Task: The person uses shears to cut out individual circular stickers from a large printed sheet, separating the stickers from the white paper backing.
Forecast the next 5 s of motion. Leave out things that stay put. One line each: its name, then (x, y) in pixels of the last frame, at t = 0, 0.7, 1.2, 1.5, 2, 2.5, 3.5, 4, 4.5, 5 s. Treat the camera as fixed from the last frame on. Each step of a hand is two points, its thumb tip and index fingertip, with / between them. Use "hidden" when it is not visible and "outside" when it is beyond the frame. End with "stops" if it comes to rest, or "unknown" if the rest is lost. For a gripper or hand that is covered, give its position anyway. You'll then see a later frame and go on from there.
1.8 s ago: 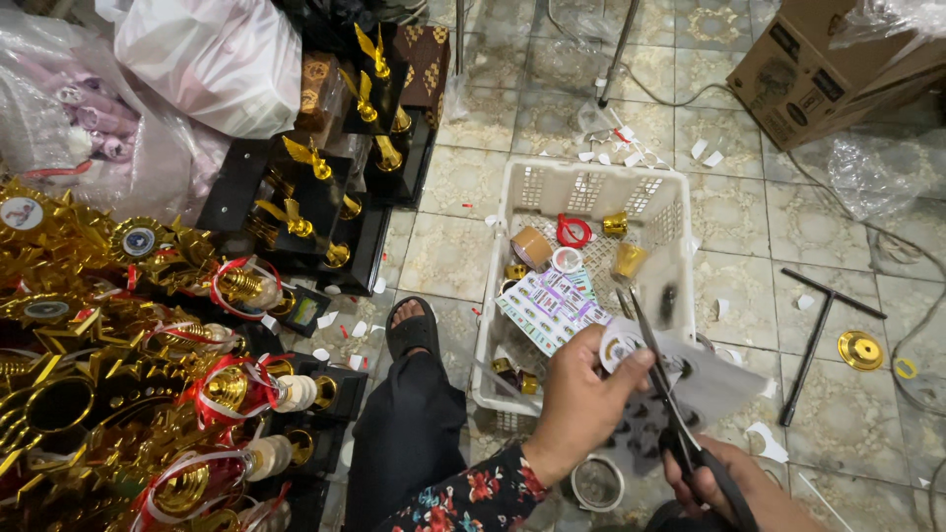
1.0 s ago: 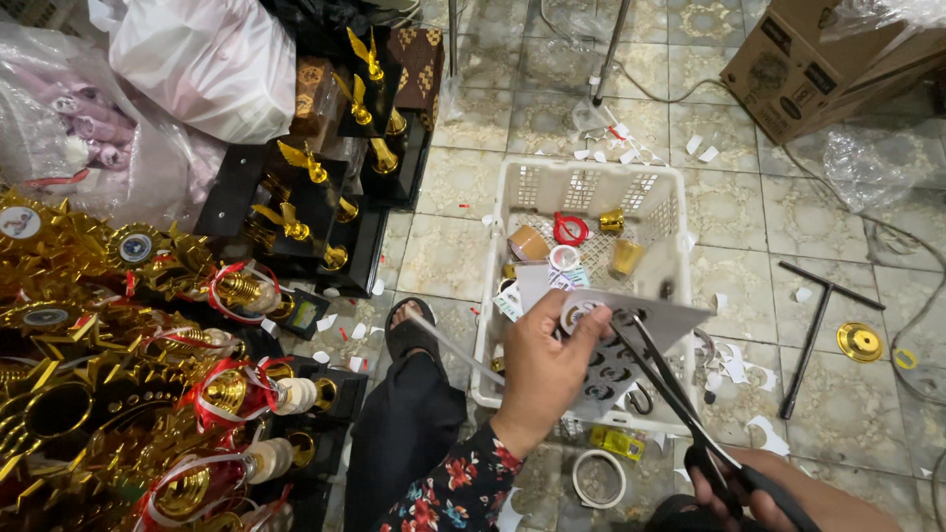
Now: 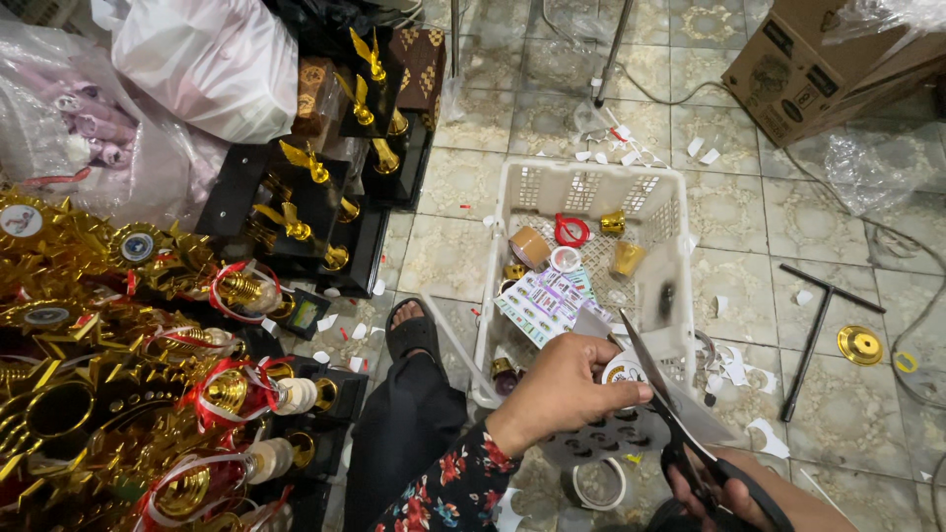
white sheet of round stickers: (624, 417) (557, 371) (547, 352) (549, 339) (551, 328) (548, 323) (554, 322) (559, 310) (548, 315) (609, 346)
round logo sticker: (624, 375) (626, 351) (632, 359) (630, 360) (619, 361) (615, 358) (627, 350) (626, 354) (625, 355) (635, 355)
left hand: (651, 392)/(606, 396) (651, 351)/(626, 366) (655, 362)/(632, 375) (652, 365)/(636, 369) (637, 369)/(634, 368) (636, 369)/(636, 360) (644, 348)/(639, 364) (645, 351)/(616, 368) (643, 353)/(626, 370) (626, 328)/(627, 299)
right hand: (737, 487)/(687, 509) (697, 471)/(661, 473) (721, 470)/(653, 475) (734, 473)/(669, 490) (715, 473)/(669, 491) (708, 476)/(673, 490) (703, 467)/(652, 477) (730, 472)/(680, 492) (741, 477)/(690, 501) (738, 475)/(700, 494)

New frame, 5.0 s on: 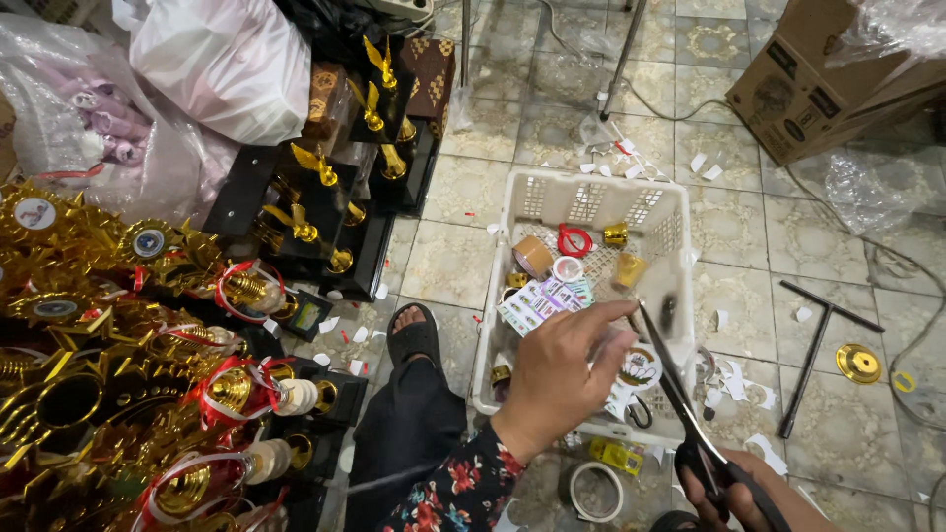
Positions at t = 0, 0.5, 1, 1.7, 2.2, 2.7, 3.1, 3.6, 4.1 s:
black-handled shears: (689, 424) (690, 408) (664, 413) (668, 416) (672, 419) (675, 424) (795, 396) (787, 425) (906, 416)
white sheet of round stickers: (613, 355) (668, 351) (643, 389) (639, 395) (635, 397) (637, 419) (662, 366) (665, 403) (787, 330)
round logo sticker: (639, 365) (668, 339) (642, 366) (640, 365) (635, 366) (631, 365) (608, 344) (602, 330) (631, 391)
left hand: (631, 338)/(632, 309) (660, 359)/(646, 367) (668, 369)/(646, 367) (663, 375)/(641, 348) (662, 373)/(634, 373) (657, 369)/(637, 368) (635, 347)/(629, 358) (588, 314)/(602, 328) (647, 378)/(633, 366)
right hand: (739, 487)/(699, 506) (711, 491)/(654, 474) (709, 492)/(649, 437) (719, 491)/(657, 493) (730, 493)/(669, 498) (725, 501)/(680, 504) (705, 423)/(724, 409) (744, 439)/(753, 413) (841, 388)/(848, 366)

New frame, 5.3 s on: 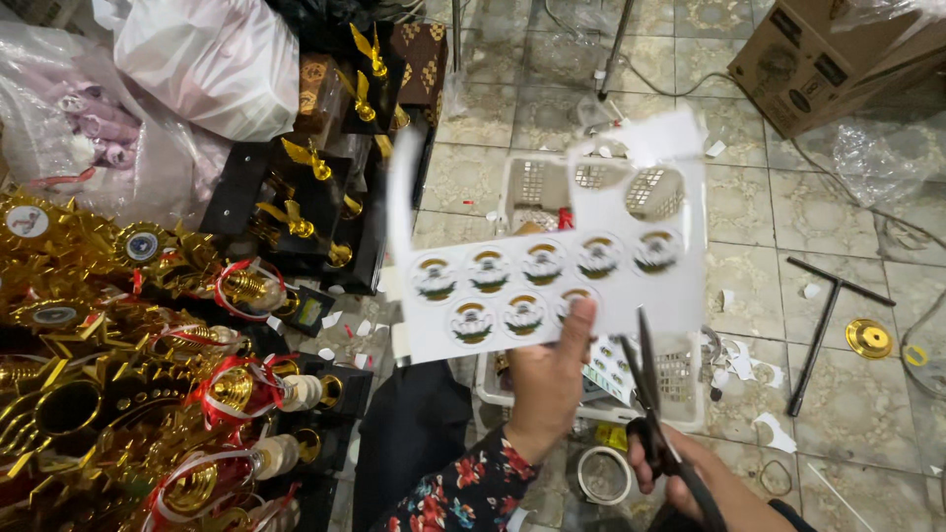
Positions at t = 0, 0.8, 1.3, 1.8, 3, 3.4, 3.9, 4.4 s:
black-handled shears: (653, 421) (668, 414) (669, 408) stops
white sheet of round stickers: (562, 281) (616, 303) (623, 309) (631, 315) (632, 305) (641, 307) (645, 311) (651, 310)
round logo sticker: (576, 307) (623, 344) (627, 349) (630, 357) (624, 348) (629, 361) stops
left hand: (585, 305)/(566, 274) (650, 351)/(648, 332) (652, 358)/(641, 322) (654, 369)/(648, 344) (650, 347)/(643, 334) (656, 365)/(647, 365) (652, 369)/(645, 369) (648, 354)/(616, 371)
right hand: (675, 484)/(629, 467) (706, 483)/(652, 486) (713, 483)/(663, 493) (705, 471)/(650, 482) (693, 465)/(656, 484) (710, 463)/(661, 489) (716, 474)/(669, 497) (690, 452)/(654, 475)

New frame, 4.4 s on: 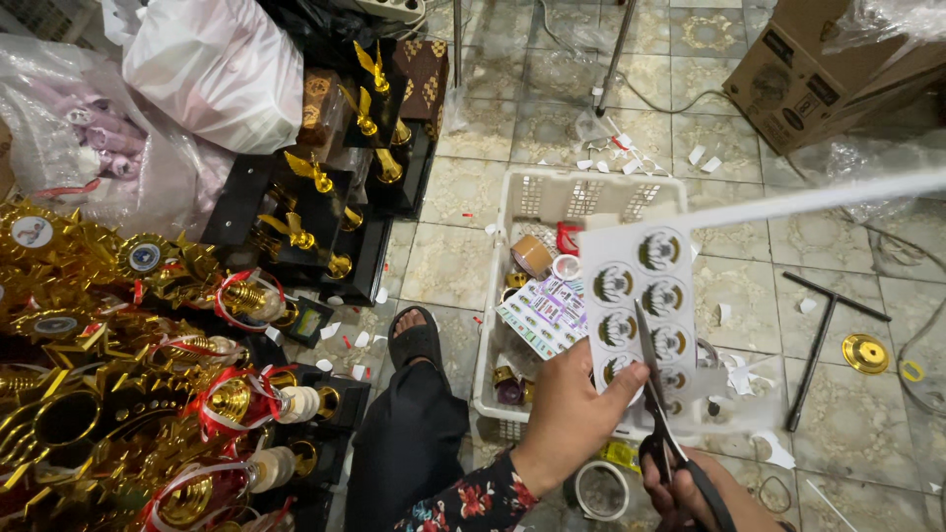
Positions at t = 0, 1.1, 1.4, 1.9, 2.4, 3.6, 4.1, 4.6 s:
white sheet of round stickers: (646, 322) (651, 335) (692, 316) (707, 325) (727, 366) (693, 387) (687, 371) (686, 399)
round logo sticker: (622, 372) (614, 383) (634, 354) (638, 362) (646, 377) (625, 381) (633, 354) (637, 371)
left hand: (643, 366)/(611, 383) (633, 388)/(617, 379) (651, 385)/(610, 336) (659, 365)/(636, 361) (669, 377)/(650, 375) (645, 389)/(641, 377) (659, 365)/(649, 363) (660, 374)/(632, 387)
right hand: (686, 465)/(651, 488) (698, 487)/(679, 512) (666, 451)/(645, 463) (670, 484)/(616, 480) (710, 486)/(640, 483) (727, 495)/(690, 517) (683, 479)/(653, 486) (713, 478)/(654, 491)

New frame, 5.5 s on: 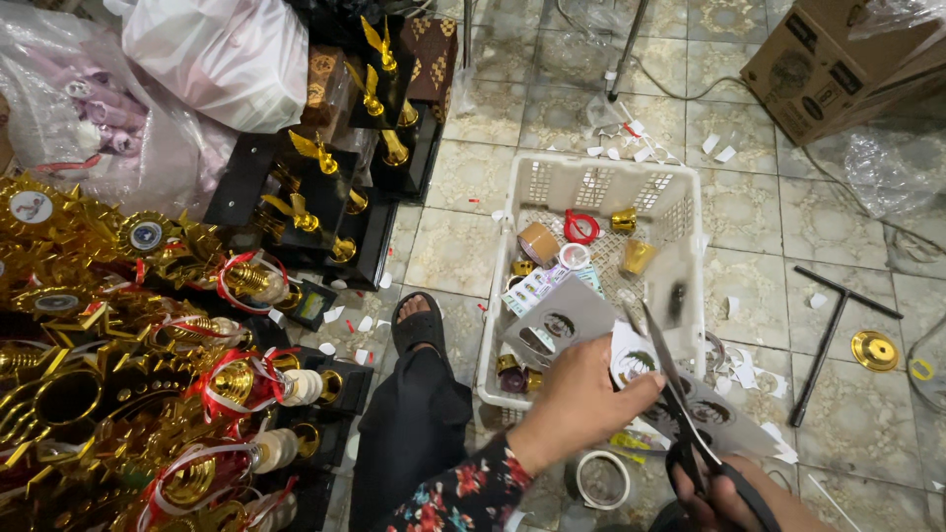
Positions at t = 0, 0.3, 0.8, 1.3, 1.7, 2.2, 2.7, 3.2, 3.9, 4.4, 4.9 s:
black-handled shears: (681, 417) (679, 416) (683, 424) (680, 416) (686, 427) (674, 414) (682, 421) (686, 426) (696, 434) (692, 410) (683, 413)
white sheet of round stickers: (658, 384) (663, 378) (608, 339) (601, 328) (615, 327) (618, 312) (618, 320) (617, 324) (603, 312) (643, 304) (664, 298)
round logo sticker: (636, 369) (635, 359) (645, 379) (639, 376) (634, 376) (630, 355) (640, 375) (636, 376) (634, 380) (644, 346) (641, 353)
left hand: (659, 378)/(641, 386) (664, 355)/(653, 356) (676, 390)/(660, 388) (669, 390)/(663, 380) (659, 396)/(651, 386) (660, 355)/(640, 371) (670, 384)/(675, 363) (665, 390)/(665, 370) (661, 404)/(657, 374) (669, 356)/(663, 346) (662, 354)/(649, 366)
right hand: (731, 484)/(685, 506) (717, 479)/(672, 497) (734, 487)/(674, 504) (737, 489)/(684, 508) (743, 490)/(696, 515) (706, 478)/(674, 497) (738, 488)/(680, 506) (744, 492)/(695, 516) (759, 497)/(721, 523) (729, 467)/(688, 497) (733, 480)/(675, 499)

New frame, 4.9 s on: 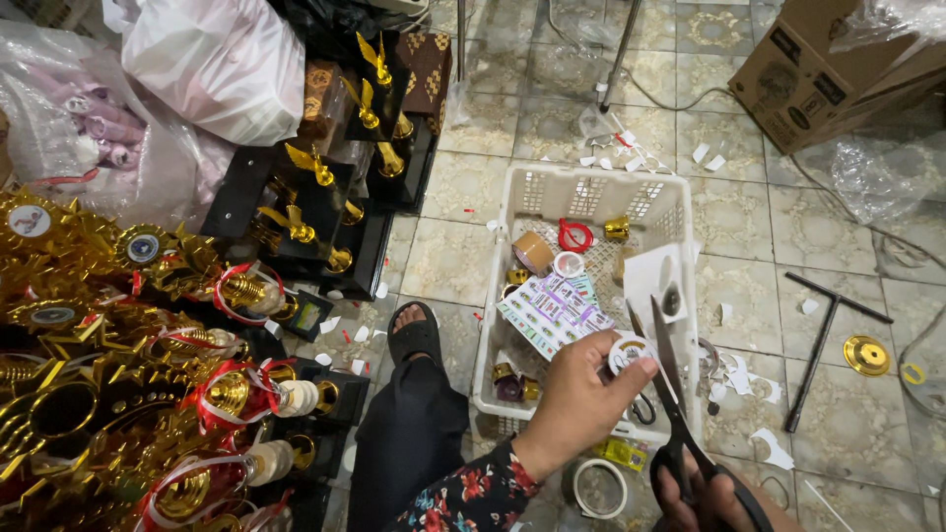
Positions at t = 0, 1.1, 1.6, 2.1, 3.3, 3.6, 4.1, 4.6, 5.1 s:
black-handled shears: (676, 417) (668, 411) (670, 414) (673, 414) (929, 399) outside (907, 404) (656, 434) (651, 414)
white sheet of round stickers: (653, 303) (669, 333) (652, 395) (682, 390) (722, 340) (763, 327) (685, 353) (618, 268) (648, 285)
round logo sticker: (633, 358) (635, 365) (639, 374) (637, 371) (622, 374) (619, 375) hidden hidden hidden
left hand: (653, 357)/(641, 370) (661, 368)/(637, 361) (663, 379)/(637, 382) (660, 376)/(632, 387) (698, 444)/(676, 435) (628, 356)/(651, 338) (618, 340)/(622, 392) (592, 316)/(551, 275) (626, 347)/(605, 308)
right hand: (725, 483)/(670, 503) (700, 479)/(656, 488) (711, 479)/(654, 486) (718, 478)/(672, 504) (838, 411)/(838, 386) (895, 414)/(874, 359) (845, 418)/(833, 436) (692, 514)/(627, 477) (687, 486)/(609, 451)

